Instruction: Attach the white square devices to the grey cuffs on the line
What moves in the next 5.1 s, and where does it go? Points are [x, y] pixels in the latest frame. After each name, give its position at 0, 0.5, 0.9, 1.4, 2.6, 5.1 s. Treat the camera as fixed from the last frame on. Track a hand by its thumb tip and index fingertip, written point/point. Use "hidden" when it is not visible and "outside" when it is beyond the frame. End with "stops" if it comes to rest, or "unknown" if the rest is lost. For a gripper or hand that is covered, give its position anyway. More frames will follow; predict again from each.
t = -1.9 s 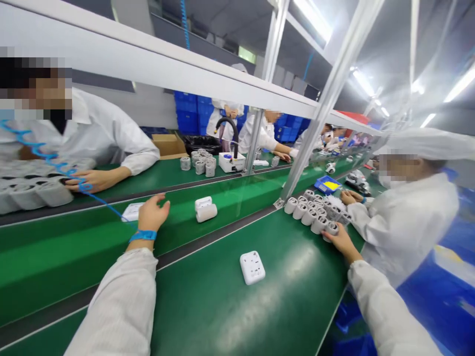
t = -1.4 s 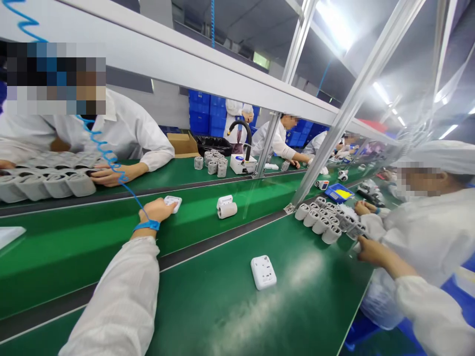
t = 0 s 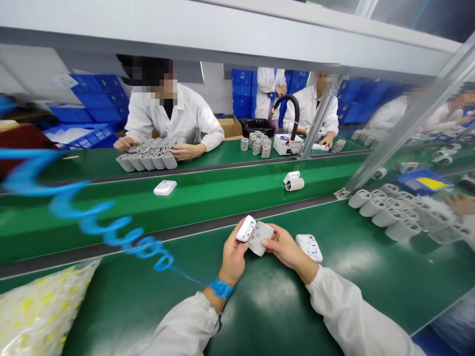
white square device: [246, 228] [257, 229] [261, 235] [268, 233] [268, 243] [293, 176]
grey cuff: [260, 238] [268, 238] [272, 246] [264, 249] [272, 264] [297, 185]
white square device: [165, 188] [165, 188] [165, 188] [165, 188] [165, 188] [251, 177]
left hand: [248, 241]/[246, 220] [259, 249]/[256, 221] [260, 253]/[263, 229] [261, 243]/[261, 228] [266, 264]/[261, 246] [252, 178]/[249, 176]
right hand: [261, 242]/[260, 228] [261, 236]/[263, 230] [262, 235]/[264, 238] [275, 231]/[269, 225] [273, 258]/[263, 235] [400, 232]/[416, 229]

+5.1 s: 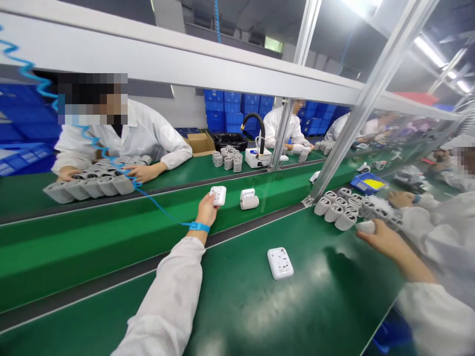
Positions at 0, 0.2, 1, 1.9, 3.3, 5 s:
white square device: [217, 195] [216, 215] [222, 255] [232, 257] [241, 271] [267, 195]
grey cuff: [366, 229] [309, 238] [238, 265] [237, 275] [247, 296] [272, 203]
left hand: [220, 195]/[218, 193] [215, 215]/[213, 215] [233, 259]/[231, 242] [243, 273]/[241, 250] [253, 289]/[248, 276] [231, 202]/[230, 193]
right hand: [354, 230]/[365, 226] [300, 237]/[304, 225] [245, 263]/[245, 248] [262, 244]/[256, 253] [258, 279]/[246, 257] [337, 220]/[348, 215]

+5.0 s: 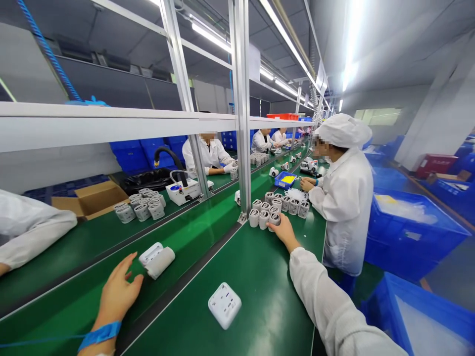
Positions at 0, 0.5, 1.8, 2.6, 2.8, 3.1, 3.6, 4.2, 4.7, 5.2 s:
white square device: [224, 305] [232, 309] outside outside outside outside outside outside outside [164, 353]
grey cuff: [275, 221] [276, 229] outside outside outside outside outside outside outside outside
left hand: [140, 270]/[140, 256] [238, 305]/[227, 291] [161, 336]/[161, 312] [176, 348]/[175, 315] [176, 351]/[171, 321] outside/[181, 321] outside/[177, 326] outside/[183, 327] outside/[178, 333] [186, 330]/[184, 304]
right hand: [267, 224]/[275, 215] [271, 232]/[272, 219] [180, 325]/[179, 300] [175, 329]/[182, 320] [191, 298]/[185, 314] [193, 336]/[181, 309] [196, 343]/[179, 314] [202, 348]/[184, 328] [206, 343]/[191, 334] [213, 304]/[204, 278]

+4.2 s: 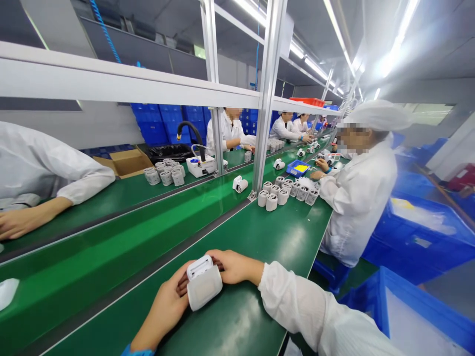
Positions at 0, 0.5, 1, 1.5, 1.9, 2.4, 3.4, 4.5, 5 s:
white square device: [200, 268] [210, 260] [211, 240] [123, 208] [112, 219] stops
grey cuff: [205, 288] [214, 280] [216, 256] [127, 216] [117, 227] stops
white square device: [6, 294] [6, 294] [6, 294] [6, 294] [66, 246] [42, 262] [24, 315] [112, 292] [79, 288]
grey cuff: hidden hidden hidden [268, 200] [266, 203] [247, 214] [112, 293] [142, 295] [90, 306]
left hand: [203, 291]/[201, 264] [205, 287]/[197, 267] [203, 266]/[202, 249] [165, 226]/[168, 211] [117, 236]/[90, 243] [105, 234]/[104, 236] [166, 271]/[166, 255] [183, 289]/[187, 259] [175, 286]/[179, 262]
right hand: [214, 281]/[202, 264] [217, 278]/[207, 269] [224, 254]/[219, 234] [266, 201]/[277, 195] [269, 209]/[273, 202] unknown

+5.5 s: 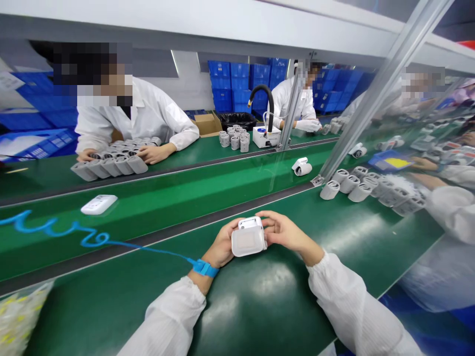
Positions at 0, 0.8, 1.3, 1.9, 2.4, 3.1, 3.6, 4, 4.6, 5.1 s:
white square device: [249, 223] [253, 228] [256, 231] [244, 193] [303, 156] stops
grey cuff: [248, 241] [257, 246] [259, 248] [250, 205] [307, 160] stops
white square device: [99, 204] [99, 204] [99, 204] [99, 204] [99, 204] [137, 183] [166, 241] [189, 217] [217, 218] [225, 223]
grey cuff: hidden hidden hidden hidden [333, 188] [297, 205] [246, 229] [238, 227] [243, 226] [245, 230]
left hand: [252, 242]/[251, 222] [256, 247]/[257, 230] [254, 247]/[256, 229] [238, 204]/[238, 194] [212, 180]/[216, 169] [199, 186]/[188, 178] [227, 215]/[222, 211] [229, 215]/[225, 210] [245, 235]/[241, 212] [244, 236]/[243, 215]
right hand: [262, 239]/[255, 217] [263, 243]/[254, 221] [263, 242]/[253, 220] [309, 196]/[313, 187] [323, 189]/[333, 186] [288, 204]/[300, 197] [258, 225]/[252, 214] [249, 229]/[245, 218] [251, 229]/[248, 219] [246, 226]/[246, 225]

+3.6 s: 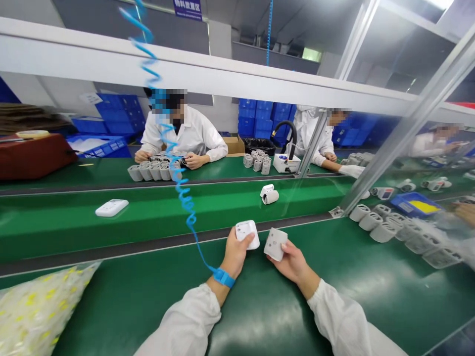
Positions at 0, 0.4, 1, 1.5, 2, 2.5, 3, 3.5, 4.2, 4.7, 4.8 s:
white square device: [247, 234] [253, 225] [263, 229] [266, 234] [289, 236] [308, 241] [299, 246] [298, 241] [303, 238] [267, 202] [261, 196]
grey cuff: [275, 244] [268, 240] [273, 240] [274, 244] [290, 253] [307, 258] [300, 265] [297, 257] [301, 254] [269, 212] [263, 205]
left hand: [252, 230]/[245, 226] [254, 231]/[248, 226] [266, 254]/[263, 230] [264, 254]/[265, 233] [269, 257]/[264, 235] [274, 260]/[265, 237] [268, 271]/[262, 245] [272, 266]/[270, 245] [272, 261]/[270, 242] unknown
right hand: [280, 245]/[274, 234] [271, 248]/[266, 236] [273, 248]/[269, 238] [268, 244]/[266, 245] [279, 244]/[273, 235] [283, 263]/[271, 237] [279, 267]/[270, 247] [277, 263]/[270, 242] [280, 258]/[274, 236] [378, 230]/[408, 238] [373, 230]/[395, 235]

